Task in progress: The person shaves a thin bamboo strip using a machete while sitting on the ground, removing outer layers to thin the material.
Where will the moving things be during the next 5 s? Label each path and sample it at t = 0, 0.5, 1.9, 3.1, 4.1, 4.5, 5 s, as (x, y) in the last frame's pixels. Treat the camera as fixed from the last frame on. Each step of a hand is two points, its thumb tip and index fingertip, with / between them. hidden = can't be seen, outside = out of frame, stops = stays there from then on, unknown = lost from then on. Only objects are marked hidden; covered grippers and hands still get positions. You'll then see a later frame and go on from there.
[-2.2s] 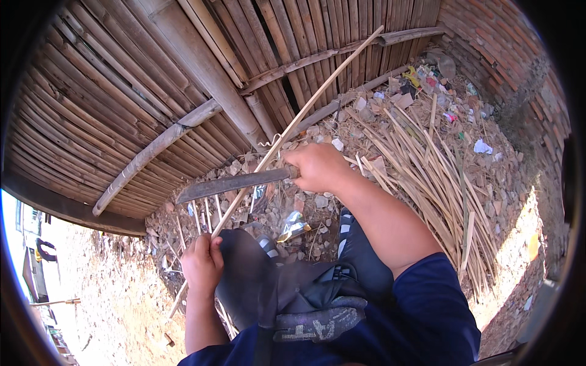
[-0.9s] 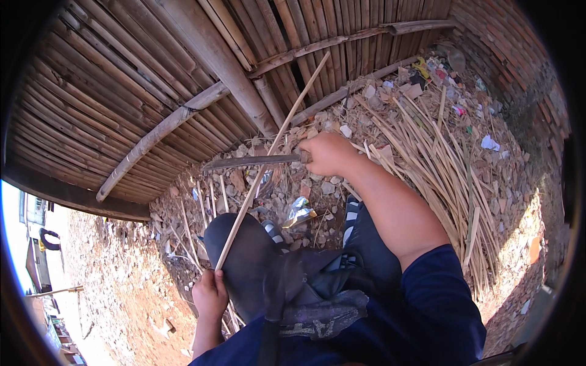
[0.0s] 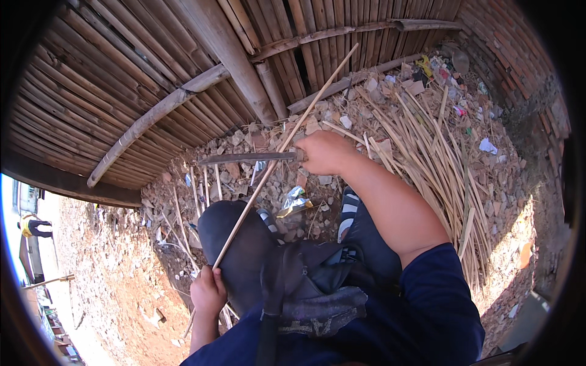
machete: (259, 156) (250, 180) (256, 148) (249, 174) (272, 126) (250, 167) (247, 164)
left hand: (217, 268)/(213, 276) (218, 267)/(214, 275) (217, 263)/(212, 272) (217, 262)/(212, 270) (217, 260)/(212, 267) stops
right hand: (305, 165)/(303, 151) (299, 175)/(295, 164) (299, 163)/(297, 153) (302, 170)/(295, 160) (309, 150)/(312, 138) (295, 175)/(292, 161) (294, 175)/(290, 159)

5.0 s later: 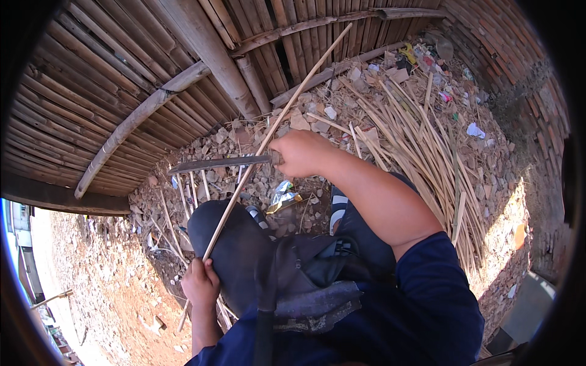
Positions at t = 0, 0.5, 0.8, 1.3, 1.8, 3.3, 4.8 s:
machete: (233, 161) (236, 163) (234, 168) (237, 175) (235, 181) (236, 157) (237, 151)
right hand: (283, 169)/(278, 153) (286, 166)/(279, 158) (290, 166)/(282, 157) (290, 169)/(281, 162) (284, 177)/(276, 167) (283, 165)/(280, 152) (287, 160)/(285, 147)

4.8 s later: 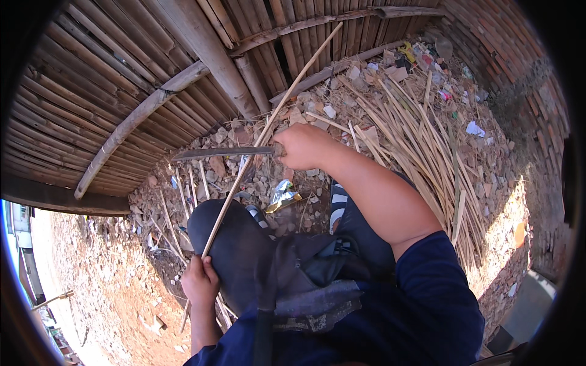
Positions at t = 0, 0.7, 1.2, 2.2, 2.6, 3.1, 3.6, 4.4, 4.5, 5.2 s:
machete: (235, 151) (236, 152) (235, 155) (234, 151) (230, 169) (233, 171) (233, 171) (231, 168) (238, 154) (232, 167)
right hand: (285, 159)/(284, 146) (284, 161)/(281, 150) (282, 161)/(280, 150) (280, 160)/(278, 147) (280, 171)/(272, 162) (281, 171)/(277, 161) (281, 171)/(276, 160) (283, 168)/(277, 159) (285, 163)/(281, 154) (283, 163)/(277, 153)

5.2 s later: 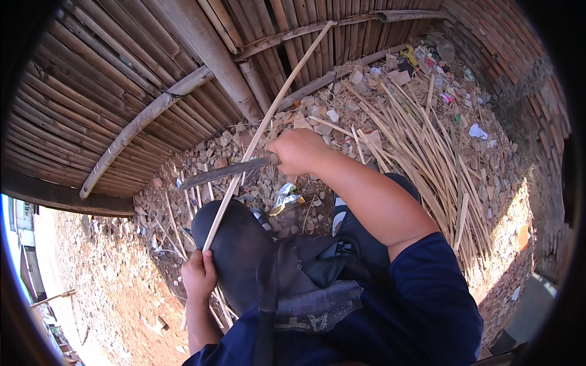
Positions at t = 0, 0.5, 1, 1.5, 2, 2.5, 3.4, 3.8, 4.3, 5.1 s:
thin bamboo strip: (242, 166) (246, 166) (240, 161) (237, 162) (240, 161) (236, 155) (232, 155) (233, 154) (233, 155) (228, 154)
machete: (236, 168) (237, 169) (240, 149) (238, 151) (242, 142) (240, 135) (229, 174) (243, 129) (238, 140) (236, 149)
right hand: (286, 165)/(280, 155) (285, 169)/(279, 161) (290, 162)/(284, 154) (286, 160)/(281, 151) (289, 148)/(285, 138) (288, 149)/(284, 139) (281, 163)/(274, 152) (294, 138)/(293, 128) (289, 147)/(286, 134) (287, 149)/(284, 138)

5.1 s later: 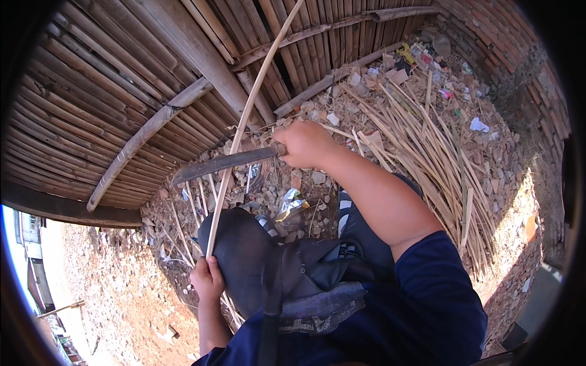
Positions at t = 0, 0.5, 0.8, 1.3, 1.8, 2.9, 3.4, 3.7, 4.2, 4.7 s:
machete: (237, 159) (238, 138) (237, 162) (236, 161) (235, 161) (244, 160) (240, 158) (242, 160) stops

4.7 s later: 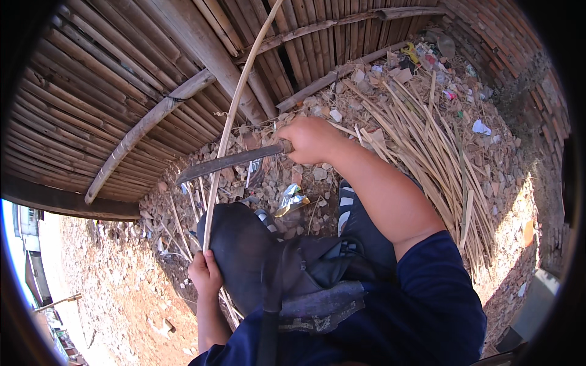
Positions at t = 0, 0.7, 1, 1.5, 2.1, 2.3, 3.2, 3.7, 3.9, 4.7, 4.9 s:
machete: (241, 157) (244, 141) (238, 173) (236, 164) (244, 125) (238, 141) (239, 158) (240, 135) (236, 160) (236, 170) (247, 130)
right hand: (291, 155)/(284, 145) (294, 150)/(289, 139) (289, 162)/(282, 151) (289, 160)/(283, 149) (293, 141)/(289, 126) (291, 148)/(286, 136) (290, 156)/(281, 143) (291, 146)/(286, 133) (289, 155)/(284, 145) (287, 163)/(282, 154) (297, 144)/(290, 129)

